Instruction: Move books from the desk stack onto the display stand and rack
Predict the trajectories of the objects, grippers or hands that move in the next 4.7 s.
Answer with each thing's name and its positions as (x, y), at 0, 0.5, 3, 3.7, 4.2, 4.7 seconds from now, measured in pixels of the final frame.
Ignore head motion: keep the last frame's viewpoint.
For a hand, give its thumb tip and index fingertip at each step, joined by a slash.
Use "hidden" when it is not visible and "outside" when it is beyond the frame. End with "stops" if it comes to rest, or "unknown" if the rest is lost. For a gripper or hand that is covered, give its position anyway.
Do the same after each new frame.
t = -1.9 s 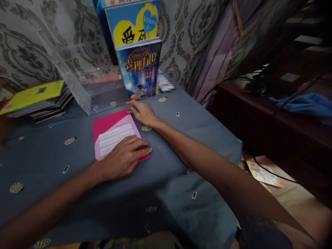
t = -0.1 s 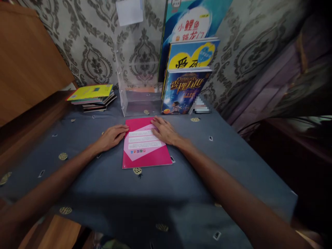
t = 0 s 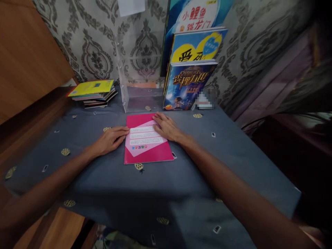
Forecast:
pink picture book with fox and tiger cover: (147, 136) (147, 136) (119, 235) (133, 122) (130, 119) (119, 136)
left hand: (126, 137)/(132, 133) (116, 171)/(129, 164) outside/(100, 246) (112, 106)/(132, 114) (112, 105)/(141, 116) (114, 126)/(118, 126)
right hand: (153, 126)/(151, 118) (153, 126)/(150, 119) outside (142, 124)/(138, 122) (141, 121)/(139, 130) (134, 132)/(136, 137)

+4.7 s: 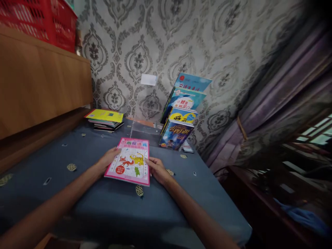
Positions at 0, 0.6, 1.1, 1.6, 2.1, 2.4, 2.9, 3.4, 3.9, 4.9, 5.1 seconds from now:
pink picture book with fox and tiger cover: (131, 160) (131, 167) (132, 165) stops
left hand: (125, 151)/(127, 151) (118, 155)/(120, 151) (131, 152)/(134, 150) (140, 150)/(146, 149) (139, 149)/(144, 146) (142, 156)/(145, 152) (140, 190)/(151, 188) (135, 173)/(142, 172) (126, 164)/(131, 163) (131, 162)/(135, 150) (131, 160)/(134, 149)
right hand: (145, 159)/(142, 163) (145, 164)/(144, 161) (144, 165)/(141, 161) (143, 163)/(140, 157) (145, 153)/(141, 148) (147, 152)/(144, 146) (143, 153)/(143, 147) (144, 168)/(139, 159) (106, 216)/(105, 193) (149, 198)/(142, 183) (145, 189)/(140, 178)

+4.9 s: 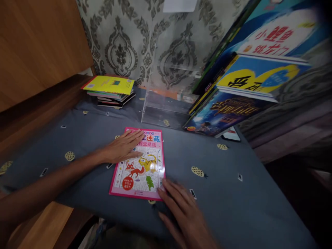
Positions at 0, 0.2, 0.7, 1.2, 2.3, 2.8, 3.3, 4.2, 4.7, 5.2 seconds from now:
pink picture book with fox and tiger cover: (141, 160) (141, 157) (140, 148) (140, 148) (127, 147) stops
left hand: (141, 154)/(146, 136) (140, 151)/(146, 134) (139, 134)/(143, 125) (134, 135)/(136, 128) (151, 150)/(147, 143) (143, 129)/(143, 122) (152, 143)/(162, 140) (132, 164)/(148, 163) (101, 171)/(117, 164) (91, 170)/(106, 160)
right hand: (163, 211)/(154, 190) (159, 195)/(152, 178) (151, 181)/(150, 163) (157, 178)/(154, 161) (158, 150)/(152, 142) (157, 151)/(151, 142) (168, 146)/(159, 135) (165, 151)/(155, 143) (164, 151)/(156, 144) (133, 176)/(124, 166)

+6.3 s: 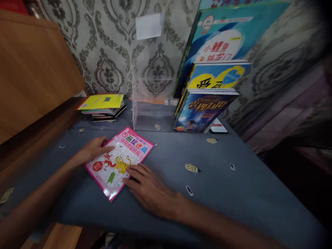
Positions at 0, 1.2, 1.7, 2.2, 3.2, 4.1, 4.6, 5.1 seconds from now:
pink picture book with fox and tiger cover: (120, 160) (134, 156) (133, 156) (133, 156) (133, 156) (131, 167) (137, 203) (151, 208)
left hand: (117, 148)/(112, 146) (108, 158)/(114, 153) (123, 146)/(126, 142) (137, 149)/(144, 144) (154, 183)/(164, 173) (125, 195)/(126, 165) (124, 230)/(138, 210) (111, 215)/(120, 206)
right hand: (129, 187)/(123, 182) (137, 175)/(128, 168) (136, 175)/(129, 167) (149, 165)/(148, 149) (159, 159)/(157, 145) (156, 173)/(156, 158) outside/(169, 232) (171, 225)/(159, 210)

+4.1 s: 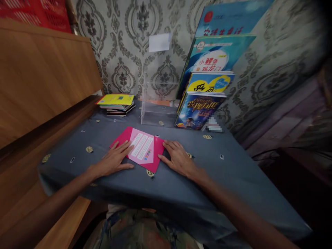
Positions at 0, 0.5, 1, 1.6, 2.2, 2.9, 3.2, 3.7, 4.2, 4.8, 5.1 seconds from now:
pink picture book with fox and tiger cover: (139, 147) (142, 171) (154, 163) (146, 149) (145, 150) (145, 147) (143, 150) (143, 150) (137, 147) (138, 149) (142, 150)
left hand: (133, 166)/(135, 146) (131, 189)/(142, 176) (132, 151)/(134, 156) (136, 135)/(136, 128) (154, 134)/(159, 130) (157, 170)/(164, 167) (141, 142)/(141, 133) (141, 142)/(140, 134) (150, 145)/(144, 147) (150, 142)/(144, 146) (149, 145)/(145, 151)
right hand: (159, 154)/(159, 144) (174, 202)/(165, 189) (167, 174)/(159, 170) (159, 153)/(166, 163) (160, 156)/(158, 156) (160, 147)/(154, 144) (144, 143)/(143, 134) (153, 157)/(156, 147) (145, 158)/(142, 151) (164, 147)/(160, 146) (158, 141)/(156, 147)

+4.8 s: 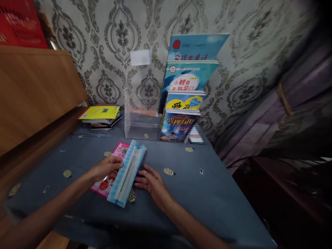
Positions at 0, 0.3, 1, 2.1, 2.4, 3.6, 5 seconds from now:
pink picture book with fox and tiger cover: (118, 172) (122, 172) (128, 170) (153, 173) (154, 171) (150, 168) (150, 168)
left hand: (128, 166)/(124, 168) (127, 169)/(125, 172) (117, 153)/(117, 153) (146, 184)/(151, 176) (146, 178)/(150, 173) (142, 178)/(148, 171) (139, 176)/(150, 170)
right hand: (142, 170)/(141, 166) (136, 165)/(136, 168) (141, 167)/(140, 164) (159, 176)/(156, 171) (163, 173)/(158, 166) (155, 154)/(157, 146) (160, 182)/(159, 169)

